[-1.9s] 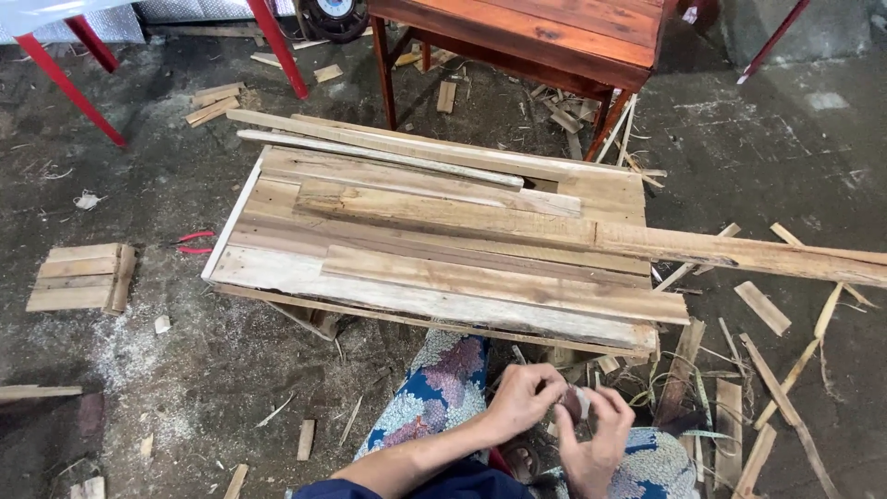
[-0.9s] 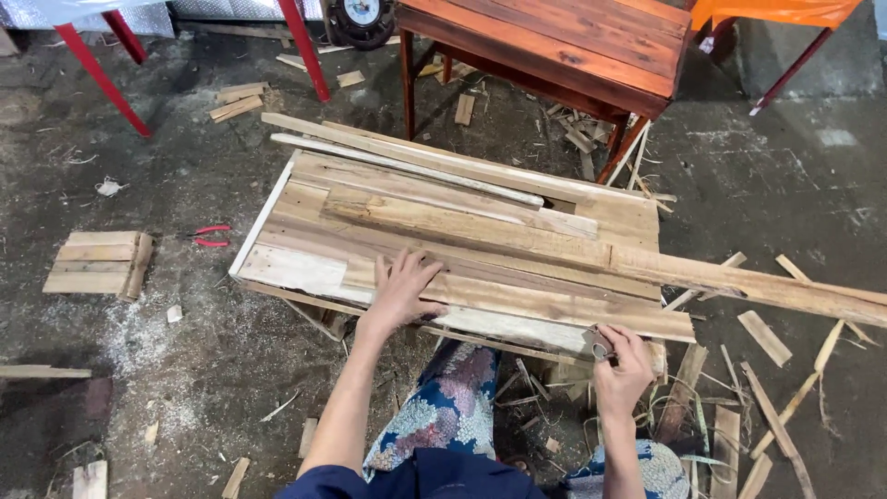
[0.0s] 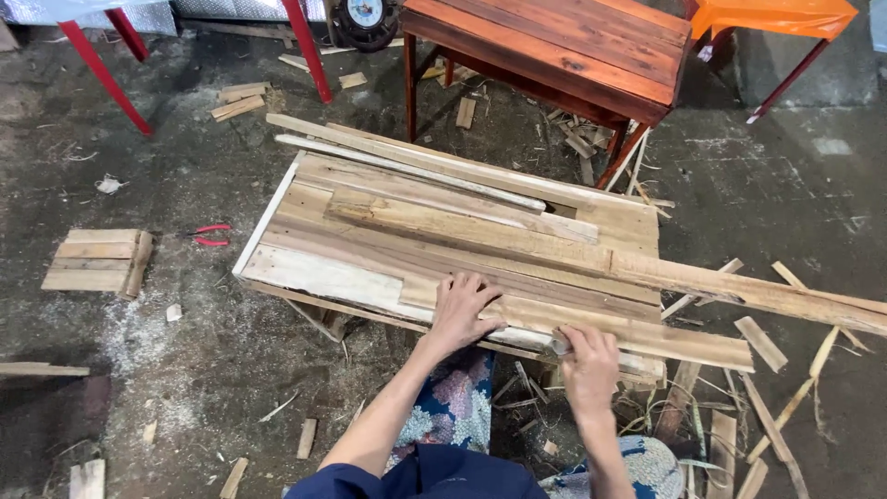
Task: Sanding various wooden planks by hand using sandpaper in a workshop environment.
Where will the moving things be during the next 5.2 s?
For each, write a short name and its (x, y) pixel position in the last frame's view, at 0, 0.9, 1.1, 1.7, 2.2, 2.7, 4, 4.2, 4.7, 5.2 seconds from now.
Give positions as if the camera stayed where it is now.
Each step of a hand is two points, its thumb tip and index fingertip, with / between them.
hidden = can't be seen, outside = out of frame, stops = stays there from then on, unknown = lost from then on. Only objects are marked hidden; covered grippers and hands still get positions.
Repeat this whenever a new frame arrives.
small piece of brown sandpaper: (560, 341) (534, 331) (577, 343) (527, 324) (523, 324) (549, 330) (602, 366) (571, 354) (553, 346) (625, 356)
right hand: (575, 342)/(566, 326) (547, 339)/(531, 321) (582, 349)/(568, 328) (545, 329)/(534, 309) (537, 324)/(528, 310) (554, 318)/(550, 312) (595, 358)/(598, 346) (565, 342)/(566, 332) (560, 343)/(557, 329) (634, 356)/(628, 340)

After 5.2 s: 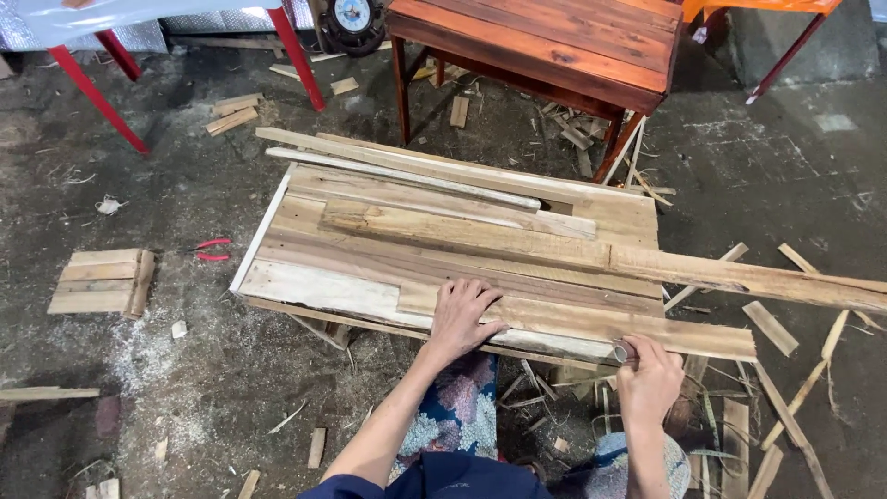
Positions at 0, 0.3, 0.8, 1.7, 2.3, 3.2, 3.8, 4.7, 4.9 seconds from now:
small piece of brown sandpaper: (624, 352) (622, 352) (621, 353) (620, 354) (631, 361) (573, 366) (567, 378) (580, 392) (582, 399)
left hand: (508, 327)/(501, 292) (507, 326)/(500, 291) (508, 327)/(500, 293) (507, 327)/(499, 293) (508, 325)/(501, 290) (561, 374)/(556, 367) (570, 383)/(573, 369) (579, 400)/(579, 391) (583, 404)/(581, 394)
right hand: (633, 351)/(626, 335) (634, 354)/(626, 335) (634, 359)/(626, 337) (633, 357)/(627, 338) (621, 356)/(628, 339) (562, 390)/(591, 359) (578, 395)/(580, 381) (593, 404)/(593, 391) (592, 410)/(593, 398)

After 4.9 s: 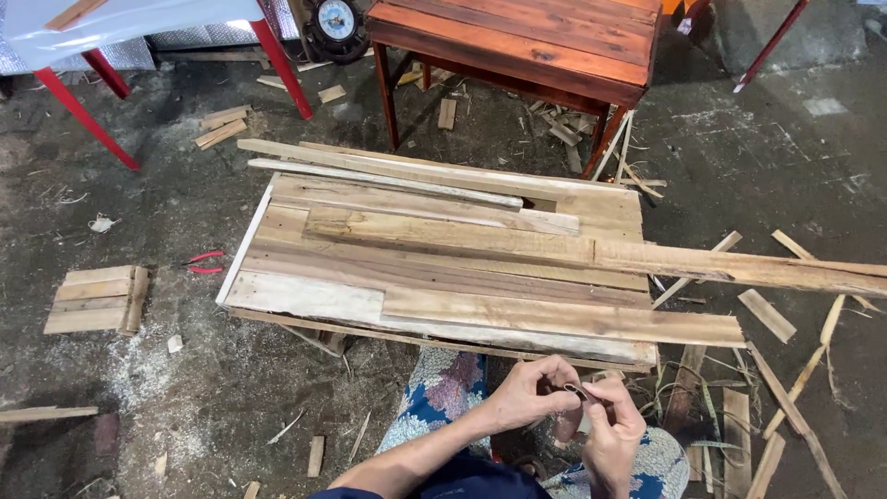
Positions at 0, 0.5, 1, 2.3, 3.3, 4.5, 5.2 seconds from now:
thin light wooden plank: (563, 317) (563, 317) (563, 317) (563, 317) (563, 317) (572, 314) (584, 317)
small piece of brown sandpaper: (574, 394) (570, 390) (553, 387) (567, 387) (569, 388) (618, 365) (616, 325)
left hand: (573, 399)/(572, 389) (563, 385)/(562, 374) (550, 369)/(547, 364) (570, 394)/(567, 384) (570, 404)/(566, 397) (444, 314)/(438, 267) (442, 317)/(431, 292)
right hand: (585, 404)/(585, 393) (560, 418)/(598, 366) (557, 403)/(559, 380) (577, 403)/(579, 397) (584, 400)/(590, 385) (618, 373)/(623, 351) (618, 330)/(617, 314)

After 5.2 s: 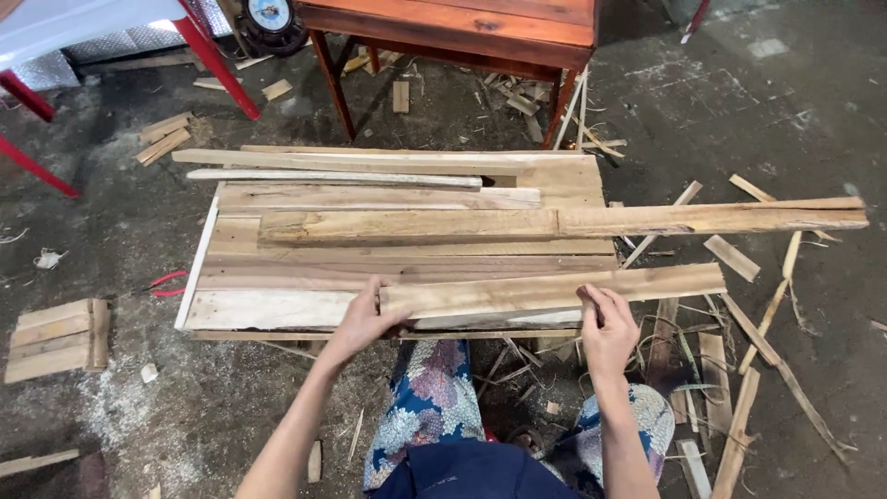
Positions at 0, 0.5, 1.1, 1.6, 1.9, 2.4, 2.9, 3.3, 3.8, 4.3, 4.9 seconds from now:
thin light wooden plank: (552, 292) (565, 288) stops
small piece of brown sandpaper: (585, 295) (572, 297) (520, 294) (517, 294) (517, 293) (549, 287) (545, 284) (552, 276) (548, 276) (545, 270) (543, 280)
left hand: (412, 312)/(398, 287) (415, 275)/(411, 278) stops
right hand: (588, 300)/(585, 284) (572, 306)/(563, 289) (529, 308)/(520, 287) (521, 313)/(516, 289) (522, 313)/(515, 289) (556, 304)/(549, 278) (555, 297)/(542, 274) (549, 291)/(550, 271) (542, 285)/(542, 270) (547, 279)/(541, 267) (549, 284)/(540, 278)

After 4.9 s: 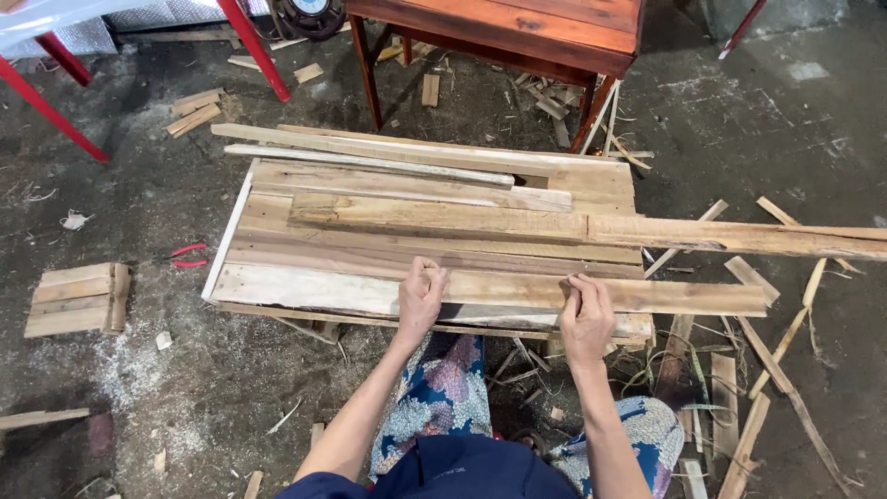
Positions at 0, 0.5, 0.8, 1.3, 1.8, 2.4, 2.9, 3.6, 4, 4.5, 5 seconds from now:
small piece of brown sandpaper: (568, 284) (568, 286) (570, 288) (569, 287) (573, 290) (546, 288) (580, 291) (526, 290) (544, 289) (526, 290) (522, 292)
right hand: (574, 288)/(565, 281) (573, 293)/(568, 284) (573, 294)/(570, 283) (574, 290)/(568, 282) (571, 292)/(565, 282) (548, 293)/(542, 278) (579, 295)/(574, 283) (532, 300)/(522, 282) (550, 301)/(539, 278) (541, 304)/(528, 279) (535, 304)/(524, 280)

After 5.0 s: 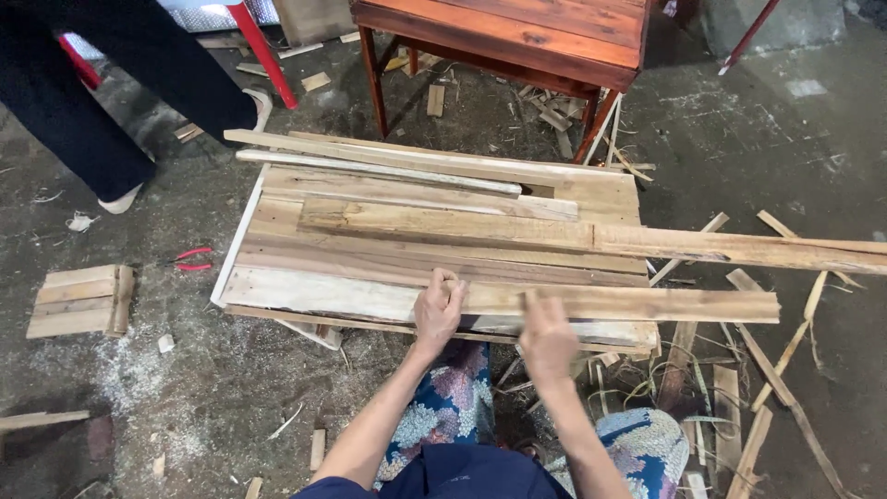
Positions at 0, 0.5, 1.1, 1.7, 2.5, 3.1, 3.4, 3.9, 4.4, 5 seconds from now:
thin light wooden plank: (613, 304) (611, 304) (611, 302) (611, 306) (608, 315) (628, 312) (625, 311) (615, 311) (608, 312) (603, 312)
small piece of brown sandpaper: (527, 299) (520, 300) (522, 301) (584, 291) (594, 310) (564, 315) (529, 318) (509, 318) (535, 323) (548, 307)
left hand: (462, 284)/(457, 284) (462, 283)/(457, 284) (463, 286)/(457, 286) (458, 283)/(474, 283) (493, 306)/(502, 284) (501, 299)/(518, 288) (510, 306)/(512, 290) (500, 302)/(507, 294) (462, 288)/(484, 286) (468, 297)/(490, 294)
right hand: (539, 311)/(528, 288) (534, 311)/(524, 290) (568, 292)/(562, 278) (588, 292)/(579, 282) (597, 310)/(594, 299) (572, 321)/(581, 306) (541, 319)/(542, 307) (520, 328)/(525, 309) (528, 326)/(528, 321) (542, 309)/(540, 316)

